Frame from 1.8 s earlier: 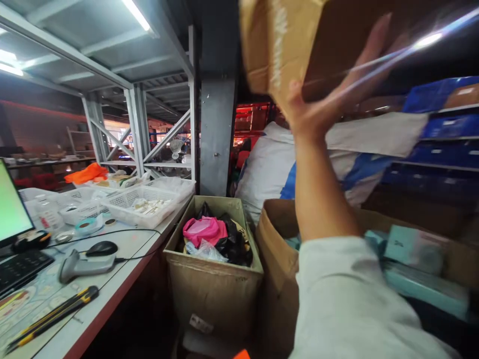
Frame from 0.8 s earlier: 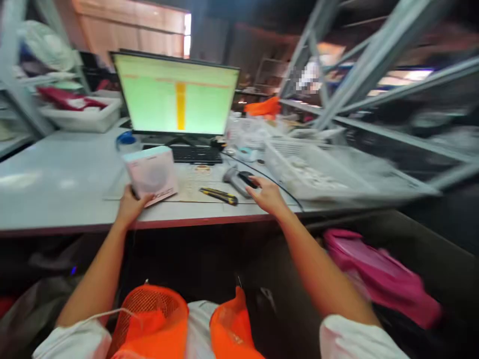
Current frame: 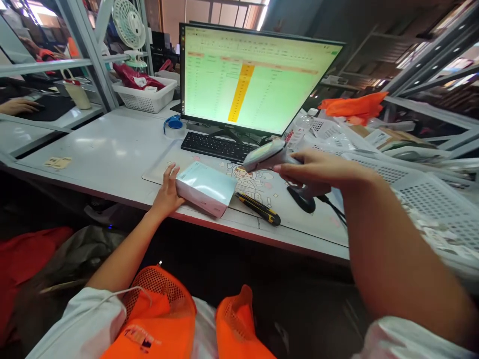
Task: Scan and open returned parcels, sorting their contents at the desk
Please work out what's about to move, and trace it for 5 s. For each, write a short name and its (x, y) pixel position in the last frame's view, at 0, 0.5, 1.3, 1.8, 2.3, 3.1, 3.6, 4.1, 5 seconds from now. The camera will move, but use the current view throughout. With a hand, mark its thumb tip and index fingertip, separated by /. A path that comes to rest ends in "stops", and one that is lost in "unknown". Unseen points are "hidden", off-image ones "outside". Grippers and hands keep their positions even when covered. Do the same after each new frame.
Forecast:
pink and light blue product box: (205, 188) (207, 188) (198, 184) (198, 184) (204, 180) (196, 185) (190, 186) (184, 187) (187, 189)
grey barcode scanner: (271, 156) (223, 145) (279, 196) stops
left hand: (187, 195)/(178, 166) (190, 195)/(182, 171) (186, 188)/(175, 163) (182, 187)/(171, 169) (199, 187)/(206, 171) (189, 195)/(184, 184) (185, 193)/(179, 189) (179, 193)/(170, 194) (179, 191)/(173, 193)
right hand: (269, 169)/(286, 177) (220, 156)/(237, 161) (297, 188)/(305, 180) (296, 194)/(299, 184) stops

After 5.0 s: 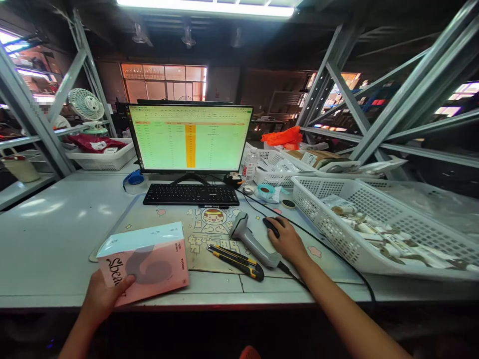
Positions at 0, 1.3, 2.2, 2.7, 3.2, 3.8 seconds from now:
pink and light blue product box: (144, 262) outside outside outside hidden hidden
right hand: (270, 228)/(266, 218) outside/(344, 342) unknown

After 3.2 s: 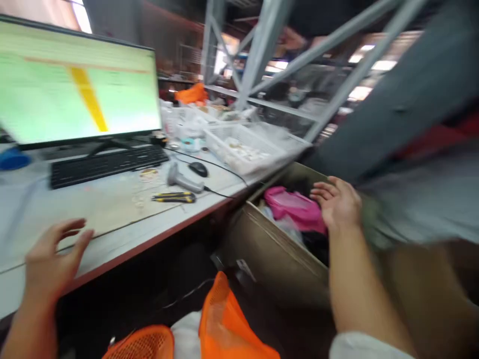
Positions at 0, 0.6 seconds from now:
right hand: (337, 183)/(329, 185) (198, 169)/(199, 159)

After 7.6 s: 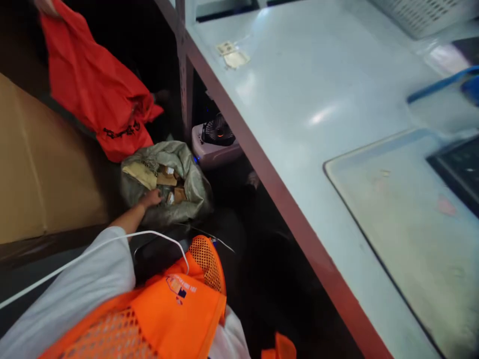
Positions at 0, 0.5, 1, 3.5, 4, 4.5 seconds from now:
yellow padded envelope: (142, 174) (152, 176) (163, 179) hidden (192, 180) hidden

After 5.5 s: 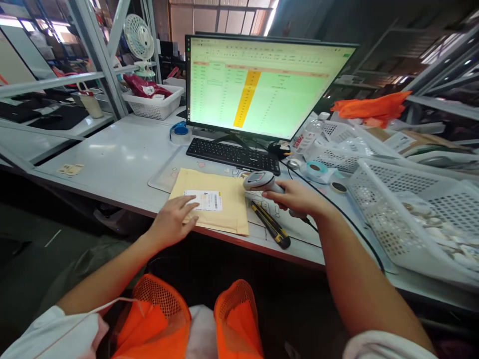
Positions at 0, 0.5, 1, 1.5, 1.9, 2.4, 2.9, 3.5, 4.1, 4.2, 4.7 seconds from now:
grey barcode scanner: (265, 184) (255, 188) (256, 184) (288, 206) stops
yellow and black utility knife: (270, 224) (270, 224) (270, 224) (270, 224) (270, 224) (270, 224) (275, 199) (214, 164) (238, 146) (274, 144) (267, 170)
yellow padded envelope: (210, 201) (211, 201) (211, 201) (211, 201) (212, 201) (212, 201) (193, 175) (198, 180) (194, 177) (184, 177) (181, 177)
left hand: (195, 216)/(198, 205) (189, 209)/(189, 190) (189, 209)/(189, 191) (189, 208)/(189, 191) (190, 207)/(190, 191) (189, 222)/(193, 198) (170, 153)/(173, 152) (186, 152)/(183, 159) (183, 155)/(179, 163) (167, 152)/(165, 162) (180, 155)/(179, 154)
right hand: (258, 193)/(262, 194) (258, 210)/(260, 204) (256, 195)/(264, 197) (267, 169)/(269, 161) (246, 162)/(258, 169) (238, 174)/(245, 170) (273, 202)/(270, 192) (214, 171)/(209, 161) (254, 151)/(243, 149) (271, 157)/(268, 154) (235, 200)/(234, 184)

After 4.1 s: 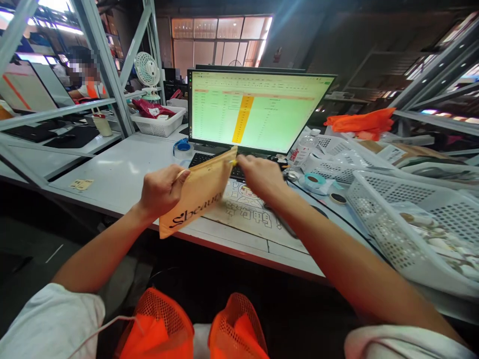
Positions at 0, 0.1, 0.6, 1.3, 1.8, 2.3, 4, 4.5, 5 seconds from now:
yellow and black utility knife: (237, 163) (269, 160) (265, 185) (258, 221) stops
yellow padded envelope: (198, 191) (189, 192) (185, 191) (189, 202) (181, 200) (191, 205) hidden hidden hidden
flat Sbeauty product packet: hidden hidden hidden hidden hidden (165, 190) (162, 155) (181, 183) (200, 212)
left hand: (187, 172)/(184, 179) (173, 170)/(171, 178) (184, 172)/(183, 170) (202, 180)/(194, 183) (172, 161)/(169, 162) (140, 173)/(138, 176) (134, 161)/(148, 159) unknown
right hand: (251, 167)/(241, 165) (268, 172)/(265, 169) (235, 213)/(234, 197) (204, 202)/(192, 187) (190, 208)/(188, 212) (228, 232)/(228, 237) unknown

